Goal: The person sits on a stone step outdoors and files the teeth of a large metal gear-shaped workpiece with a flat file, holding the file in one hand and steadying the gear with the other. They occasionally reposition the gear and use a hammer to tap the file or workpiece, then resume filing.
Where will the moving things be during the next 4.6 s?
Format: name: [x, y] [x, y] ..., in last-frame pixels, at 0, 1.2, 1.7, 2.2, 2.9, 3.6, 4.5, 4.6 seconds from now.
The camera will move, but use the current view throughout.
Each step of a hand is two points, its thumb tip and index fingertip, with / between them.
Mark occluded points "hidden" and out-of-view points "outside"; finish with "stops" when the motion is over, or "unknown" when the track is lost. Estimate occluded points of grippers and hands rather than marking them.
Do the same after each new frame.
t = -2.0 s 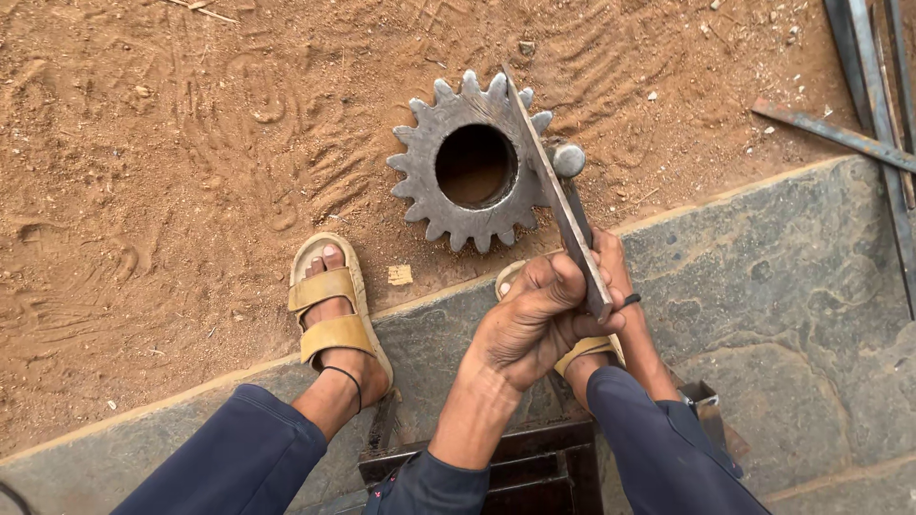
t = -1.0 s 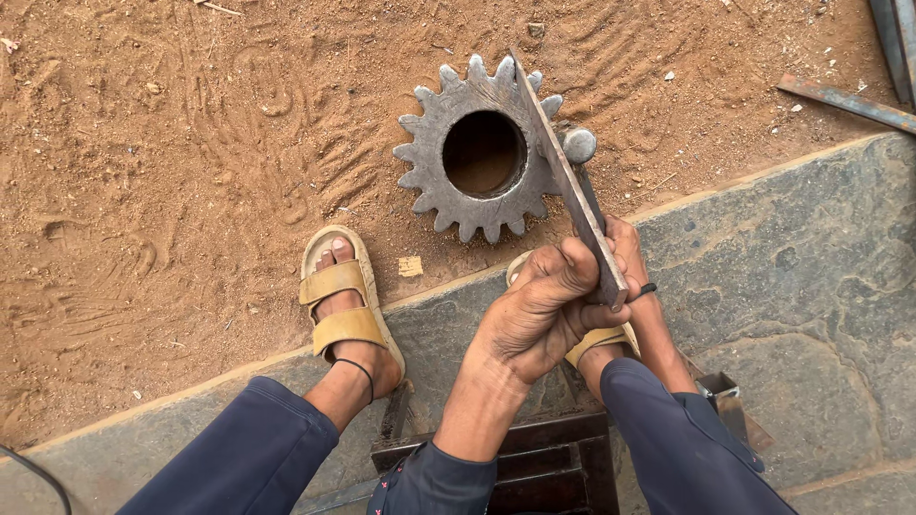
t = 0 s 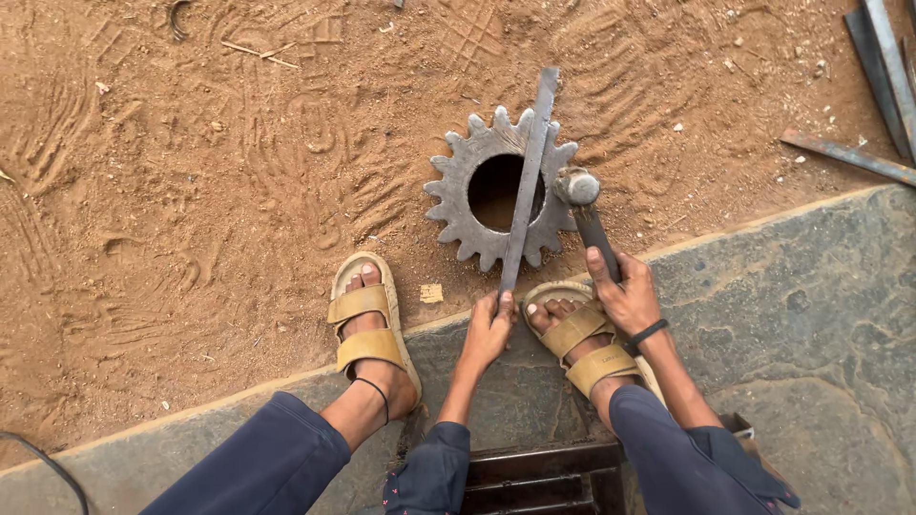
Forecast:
flat steel bar: [528, 183] [524, 202] [524, 220] [537, 188] [551, 212] [562, 209] [535, 181] [532, 180]
hammer with dark handle: [585, 216] [593, 240] [569, 238] [602, 233] [590, 215] stops
left hand: [511, 288]/[515, 308] [494, 306]/[494, 331] [487, 316]/[483, 327] [514, 285]/[523, 299] [552, 317]/[567, 322] [565, 287]/[594, 296] [519, 297]/[530, 300] [515, 290]/[526, 293]
right hand: [587, 251]/[597, 275] [588, 259]/[601, 271] [580, 263]/[592, 270] [604, 271]/[608, 301] [594, 251]/[603, 285] stops

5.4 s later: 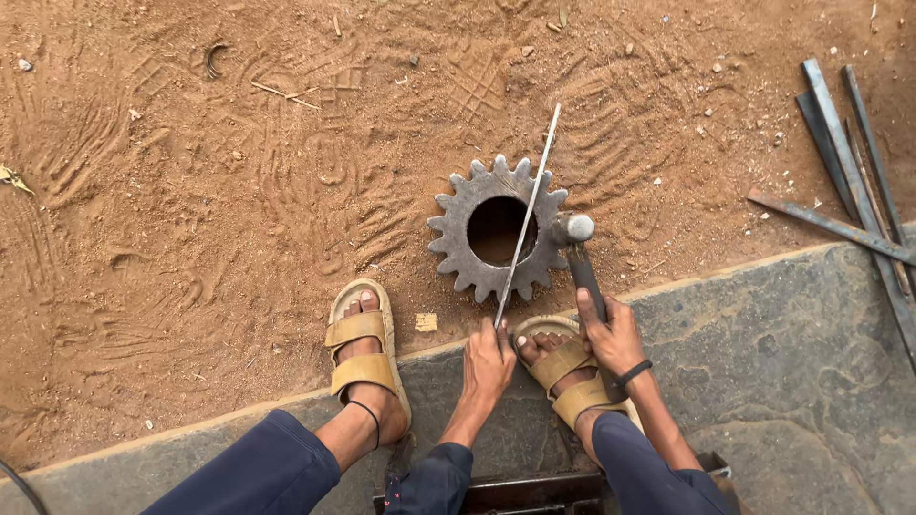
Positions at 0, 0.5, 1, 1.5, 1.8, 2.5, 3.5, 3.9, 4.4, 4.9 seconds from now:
flat steel bar: [528, 216] [528, 227] [511, 269] [503, 292] [481, 300] [472, 317] [475, 293] [504, 247] [538, 259] [544, 246]
hammer with dark handle: [578, 256] [542, 277] [545, 288] [604, 325] [572, 285] [564, 305] [557, 287] [563, 284] stops
left hand: [504, 322]/[498, 329] [499, 334]/[491, 340] [476, 368]/[464, 362] [459, 395]/[450, 397] [436, 398]/[429, 401] [440, 420]/[429, 423] [453, 387]/[443, 396] [471, 335]/[486, 363] [537, 321]/[570, 358] [543, 295]/[568, 351]
right hand: [578, 293]/[585, 321] [553, 311]/[566, 323] [551, 318]/[570, 329] [579, 340]/[584, 327] [588, 338]/[602, 359] [576, 352]/[594, 366] [568, 322]/[583, 346] [569, 318]/[582, 345] [567, 321]/[577, 339] [571, 348]/[580, 338]

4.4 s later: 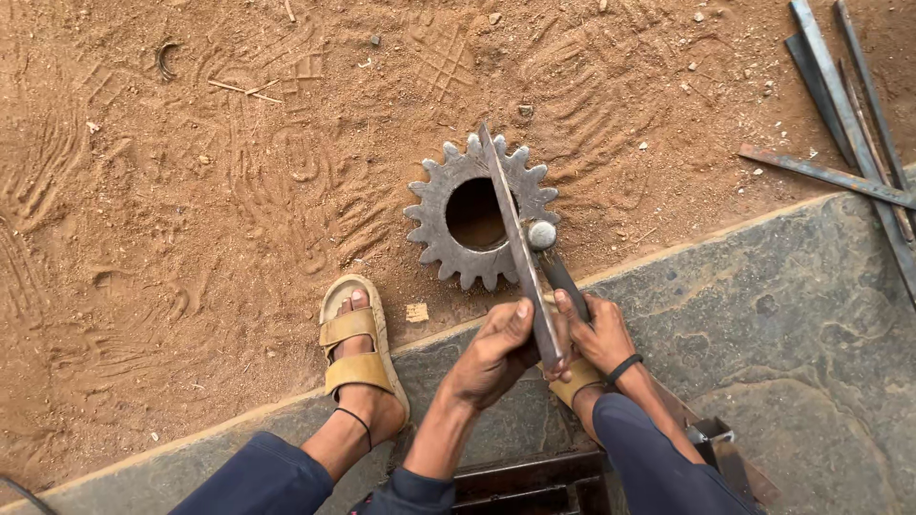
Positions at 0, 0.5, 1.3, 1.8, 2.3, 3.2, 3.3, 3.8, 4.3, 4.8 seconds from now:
flat steel bar: [517, 240] [520, 228] [468, 225] [473, 214] [482, 209] [481, 240] [482, 244] [485, 253] [492, 233] [495, 236]
hammer with dark handle: [552, 262] [558, 263] [550, 257] [556, 252] [570, 268] [524, 227] [540, 215] [542, 201] [560, 255] [562, 253]
left hand: [520, 306]/[558, 340] [521, 279]/[553, 335] [460, 334]/[450, 349] [442, 279]/[466, 303] [470, 292]/[472, 312] [465, 330]/[460, 342] [463, 333]/[465, 345] [465, 340]/[464, 362] [472, 301]/[513, 311] [488, 325]/[504, 330]
right hand: [560, 298]/[573, 314] [567, 324]/[576, 313] [559, 291]/[571, 314] [564, 290]/[577, 313] [576, 311]/[580, 319] [530, 265]/[551, 281] [546, 270]/[565, 279] [547, 247]/[566, 265] [566, 286]/[584, 296] [563, 283]/[583, 295]

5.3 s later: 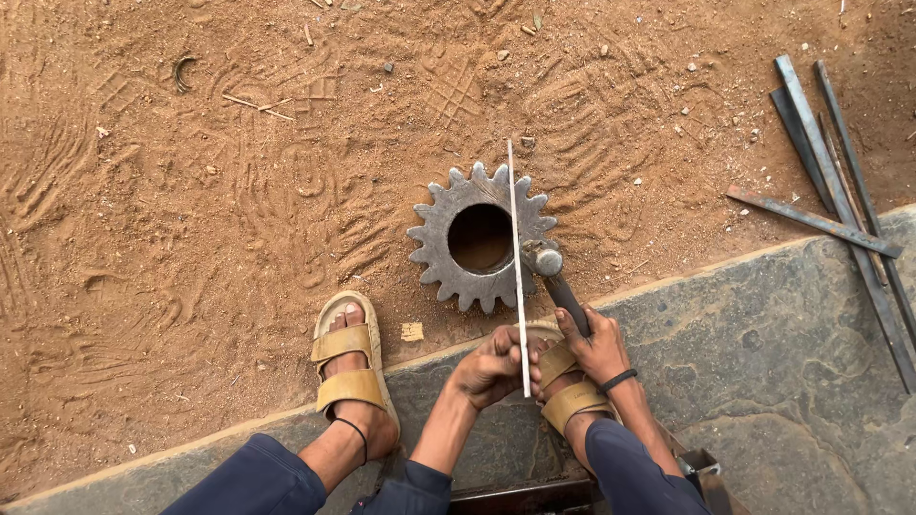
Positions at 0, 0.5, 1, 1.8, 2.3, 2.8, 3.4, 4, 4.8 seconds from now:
flat steel bar: [517, 266] [536, 259] [534, 257] [492, 248] [494, 250] [503, 261] [492, 297] [488, 295] [487, 274]
hammer with dark handle: [555, 285] [559, 290] [560, 290] [549, 282] [572, 272] [553, 231] [552, 276] [554, 258] [551, 280]
left hand: [517, 351]/[540, 343] [541, 326]/[563, 330] [543, 325]/[568, 327] [483, 364]/[462, 359] [483, 333]/[487, 359] [487, 340]/[489, 365] [476, 361]/[475, 386] [462, 370]/[460, 394] [463, 386]/[454, 372]
right hand: [557, 313]/[571, 323] [561, 325]/[570, 319] [563, 331]/[572, 318] [555, 314]/[570, 329] [578, 314]/[580, 329] [559, 274]/[570, 297] [555, 307]/[563, 305] [553, 280]/[566, 290] [557, 309]/[572, 333]

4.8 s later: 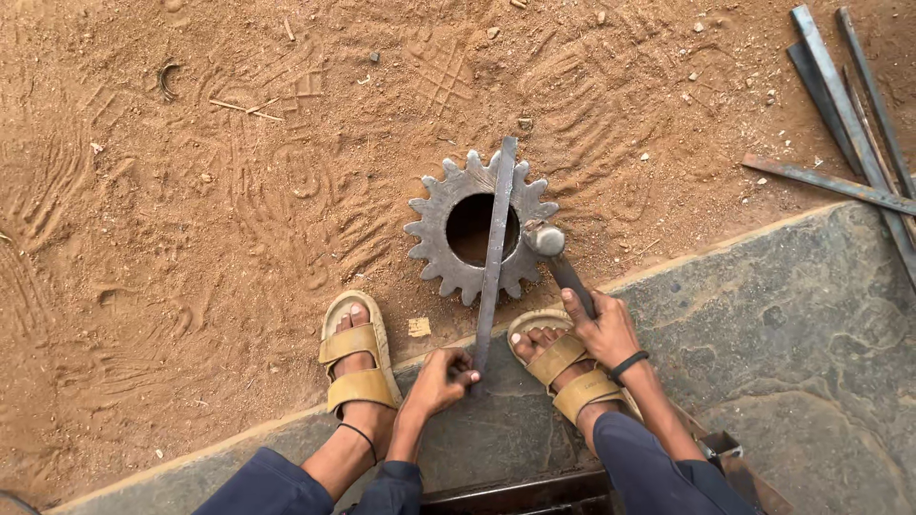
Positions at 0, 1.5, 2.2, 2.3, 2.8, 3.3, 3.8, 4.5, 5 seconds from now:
flat steel bar: [494, 260] [545, 285] [551, 282] [554, 280] [556, 279] [557, 281] [554, 279] [516, 250] [508, 216]
hammer with dark handle: [558, 263] [565, 269] [570, 271] [572, 272] [575, 272] [573, 272] [569, 270] [563, 269] [562, 266]
left hand: [476, 375]/[466, 361] [565, 389]/[584, 373] [567, 368]/[594, 374] [573, 367]/[595, 377] [576, 363]/[600, 372] [575, 364]/[602, 372] [575, 362]/[602, 368] [518, 366]/[512, 357] [494, 336]/[481, 337]
right hand: [566, 294]/[583, 316] [567, 298]/[582, 318] [570, 298]/[581, 319] [573, 301]/[585, 318] [580, 316]/[584, 310] [579, 313]/[584, 311] [573, 301]/[582, 314] stops

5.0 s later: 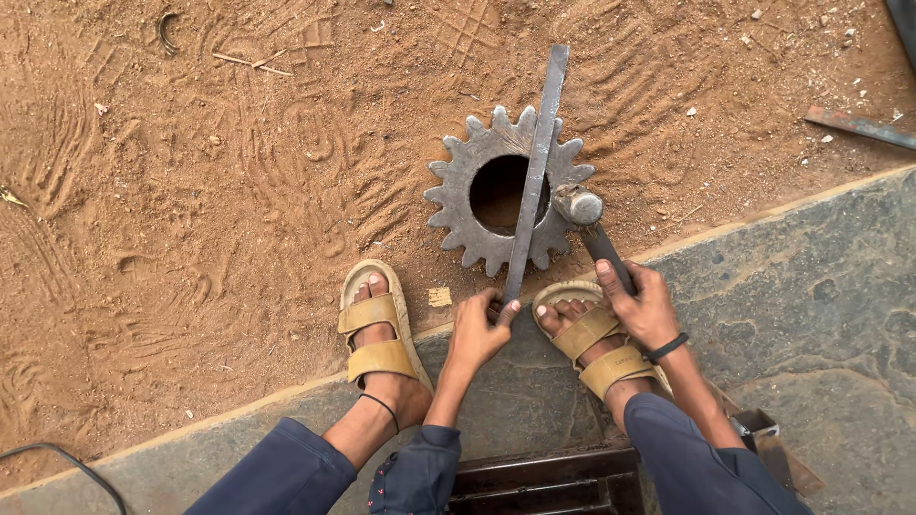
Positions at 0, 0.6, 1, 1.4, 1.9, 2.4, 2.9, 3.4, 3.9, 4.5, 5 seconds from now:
flat steel bar: [534, 177] [543, 179] [549, 187] [545, 190] [543, 190] [548, 193] [545, 213] [530, 257] [528, 265] stops
hammer with dark handle: [591, 232] [579, 250] [586, 256] [629, 279] [606, 292] [606, 248] [620, 234] [604, 182] [639, 204] [603, 191] [602, 201]
left hand: [517, 304]/[502, 305] [516, 307]/[501, 312] [515, 312]/[500, 317] [513, 315]/[498, 318] [513, 317]/[495, 322] [517, 316]/[500, 321] [518, 304]/[519, 328] [497, 348]/[498, 373] [495, 353]/[494, 381] stops
right hand: [601, 268]/[609, 289] [589, 281]/[601, 288] [597, 281]/[615, 285] [630, 305]/[632, 295] [612, 317]/[624, 314] [613, 280]/[630, 297] [629, 268]/[627, 294] [616, 213]/[618, 244] [628, 244]/[637, 263] [610, 229]/[620, 257] [611, 242]/[612, 281]

